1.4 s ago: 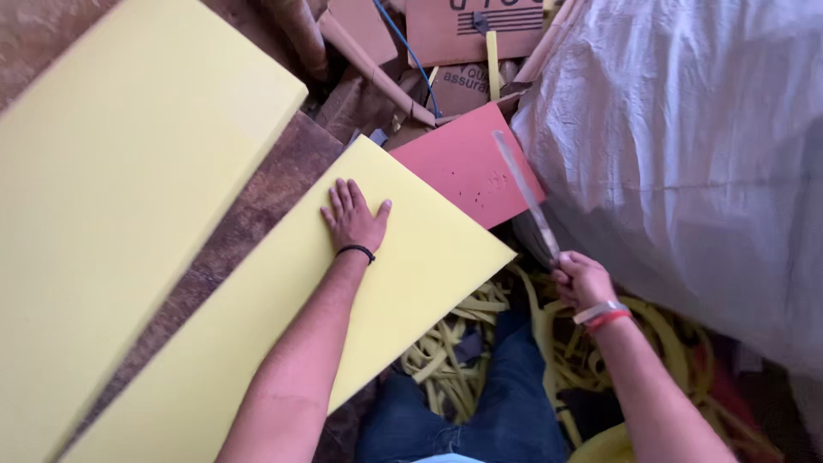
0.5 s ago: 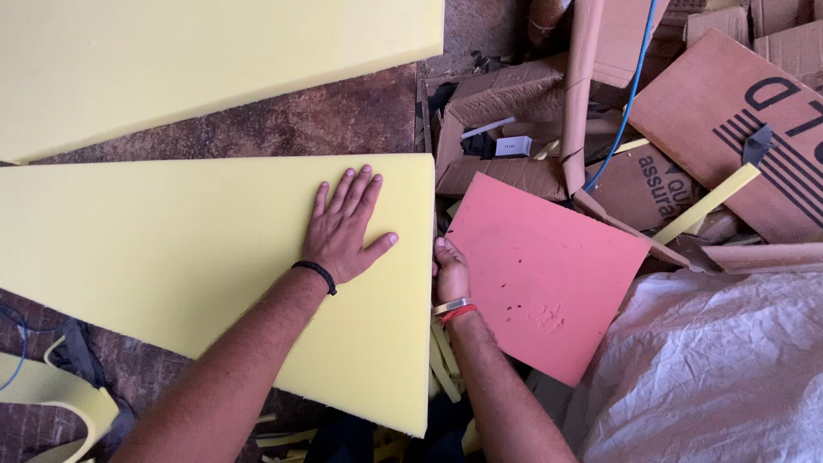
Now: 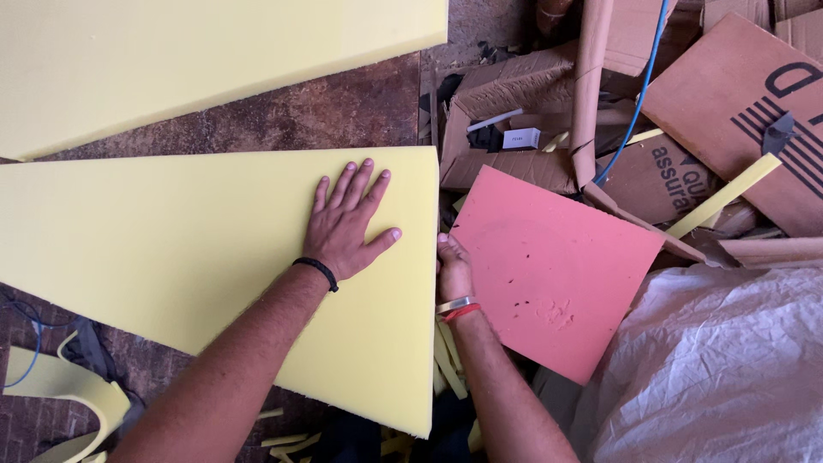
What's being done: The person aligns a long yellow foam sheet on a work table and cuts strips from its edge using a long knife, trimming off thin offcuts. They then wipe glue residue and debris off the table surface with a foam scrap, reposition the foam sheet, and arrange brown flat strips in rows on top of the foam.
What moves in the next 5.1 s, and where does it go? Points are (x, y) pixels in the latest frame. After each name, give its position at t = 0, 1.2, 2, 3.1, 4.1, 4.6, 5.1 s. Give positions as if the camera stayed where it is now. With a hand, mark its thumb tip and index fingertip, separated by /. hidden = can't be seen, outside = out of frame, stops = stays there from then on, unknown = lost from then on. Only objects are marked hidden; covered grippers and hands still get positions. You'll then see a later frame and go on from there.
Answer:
long steel knife blade: (435, 186) (431, 172) (425, 310) (438, 156) (417, 196) (421, 347) (426, 365)
short thin yellow foam strip: hidden hidden (432, 255) (494, 277) (475, 317) (467, 355) (491, 391)
left hand: (399, 231)/(385, 171) (404, 228)/(387, 170) (396, 207)/(388, 165) (396, 207)/(388, 162) (388, 208)/(382, 163) (374, 198)/(363, 152) (374, 196)/(360, 148)
right hand: (442, 232)/(428, 238) (440, 253)/(421, 260) (437, 416)/(433, 432) (457, 224)/(448, 239) (443, 295)/(434, 309) (440, 417)/(432, 409) (444, 458)/outside

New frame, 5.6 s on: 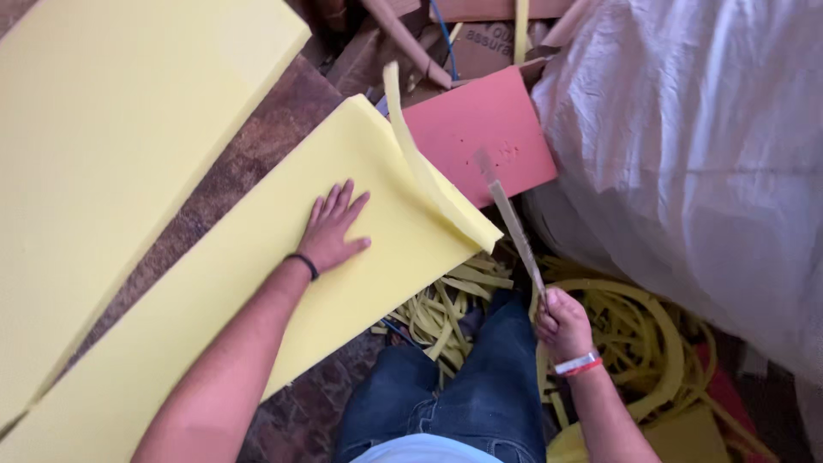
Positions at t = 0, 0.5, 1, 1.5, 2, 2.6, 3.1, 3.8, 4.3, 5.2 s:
long steel knife blade: (513, 229) (511, 177) (547, 279) (467, 266) (432, 280) (383, 302) (313, 374) (269, 395) (219, 438) (171, 427)
short thin yellow foam strip: (422, 167) (431, 164) (575, 238) hidden hidden hidden hidden hidden hidden hidden
left hand: (364, 244)/(362, 196) (362, 257)/(358, 217) (361, 262)/(357, 219) (359, 252)/(355, 212) (360, 250)/(356, 210) (368, 243)/(364, 204) (324, 259)/(336, 219) (225, 396)/(235, 361) (139, 453)/(143, 415) (149, 418)/(151, 381)
right hand: (551, 297)/(548, 313) (495, 233)/(502, 232) (490, 330)/(480, 330) (428, 313)/(415, 315) (402, 321)/(388, 325) (347, 361)/(334, 368) (294, 408)/(283, 414) (232, 453)/(221, 460) outside outside

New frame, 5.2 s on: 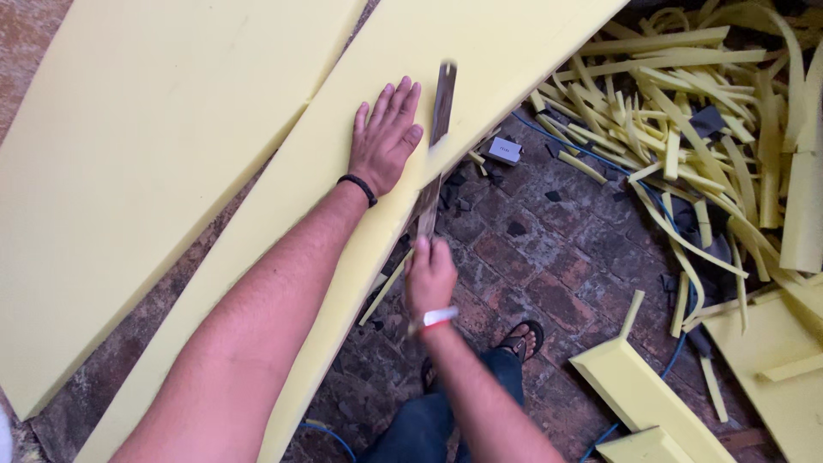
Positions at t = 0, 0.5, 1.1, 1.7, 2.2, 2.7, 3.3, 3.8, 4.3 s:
long steel knife blade: (435, 157) (419, 183) (380, 293) (334, 372) (309, 444) (288, 432) outside outside outside
left hand: (420, 128)/(414, 85) (340, 288)/(333, 239) (329, 303)/(327, 256) (283, 354)/(274, 310) (238, 423)/(219, 384) (245, 411)/(226, 373) outside/(216, 460) outside/(222, 439) outside
right hand: (420, 249)/(413, 260) (402, 280)/(392, 293) (369, 371)/(361, 384) (327, 443)/(325, 455) outside outside outside outside outside

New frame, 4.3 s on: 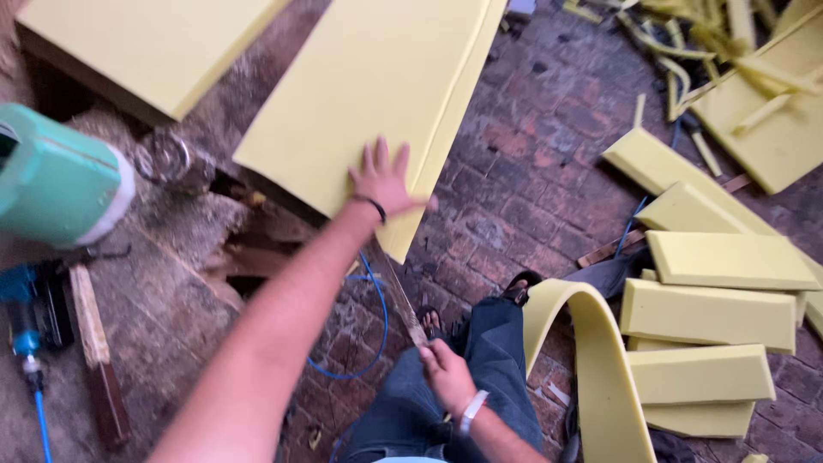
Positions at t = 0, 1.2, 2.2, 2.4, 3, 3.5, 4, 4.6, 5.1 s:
long steel knife blade: (399, 296) (680, 128) outside outside outside outside outside outside outside
long notched yellow foam sheet: (366, 90) (366, 90) (366, 90) (366, 90) (366, 90) (448, 8) outside outside outside
long thin yellow foam strip: (463, 84) outside outside outside outside outside stops
left hand: (430, 204)/(402, 146) (581, 127)/(596, 114) outside outside outside outside outside outside outside
right hand: (420, 356)/(424, 369) (694, 190)/(685, 206) outside outside outside outside outside outside outside

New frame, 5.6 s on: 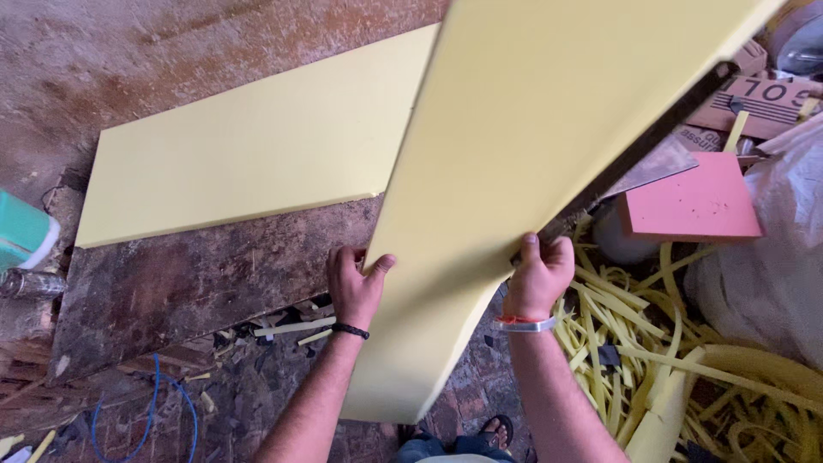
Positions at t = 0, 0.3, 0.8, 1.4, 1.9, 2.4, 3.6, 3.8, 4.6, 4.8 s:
long steel knife blade: (630, 154) (492, 92) (266, 164) (314, 225) (347, 213) (679, 223) (631, 133) (636, 148) (660, 207) (652, 197)
long notched yellow foam sheet: (457, 231) (428, 225) (424, 290) (431, 292) (419, 304) (422, 298) stops
left hand: (396, 261)/(366, 256) (401, 282)/(386, 284) (432, 332)/(438, 339) (441, 312)/(452, 324) (419, 316)/(432, 330) (506, 265)/(505, 275) (631, 195)/(593, 149) (628, 198)/(589, 152) (628, 196)/(593, 148) (625, 195)/(593, 146)
right hand: (529, 233)/(534, 242) (487, 202)/(497, 185) (367, 231)/(381, 227) (353, 241)/(358, 237) (401, 232)/(403, 233) (679, 276)/(672, 278) (657, 164)/(654, 171) (665, 179)/(663, 188) (702, 235)/(705, 247) (702, 237)/(701, 246)

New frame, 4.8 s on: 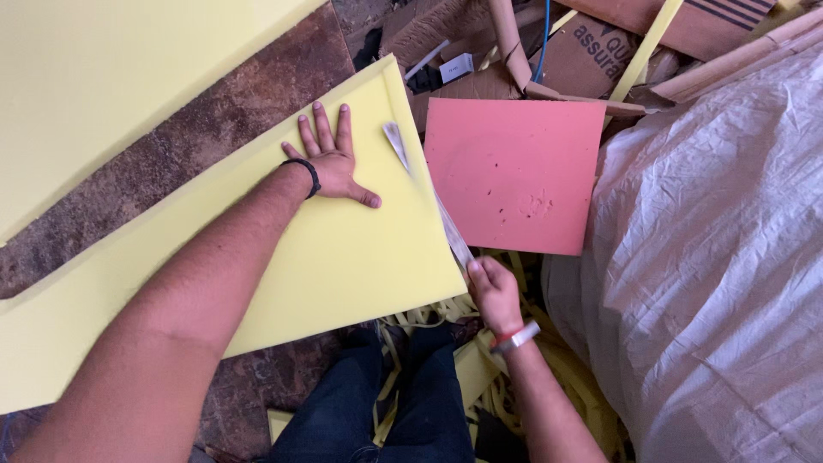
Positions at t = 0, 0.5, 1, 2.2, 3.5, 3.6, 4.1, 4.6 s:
long steel knife blade: (432, 199) (438, 232) (505, 300) (402, 311) (209, 367) (227, 353) (186, 369) (96, 398)
short thin yellow foam strip: (420, 174) (420, 174) (534, 224) (509, 297) hidden hidden hidden hidden
left hand: (374, 208)/(342, 109) (376, 204)/(342, 105) (383, 202)/(364, 119) (375, 274)/(390, 223) (196, 342)/(206, 310) (196, 345)/(208, 311) (98, 379)/(112, 348) (102, 380)/(115, 347)
right hand: (478, 273)/(473, 288) (485, 316)/(481, 334) (471, 372)/(458, 373) (343, 346)/(329, 347) (178, 390)/(172, 385) (189, 383)/(184, 378) (151, 392)/(144, 389) (63, 423)/(56, 422)

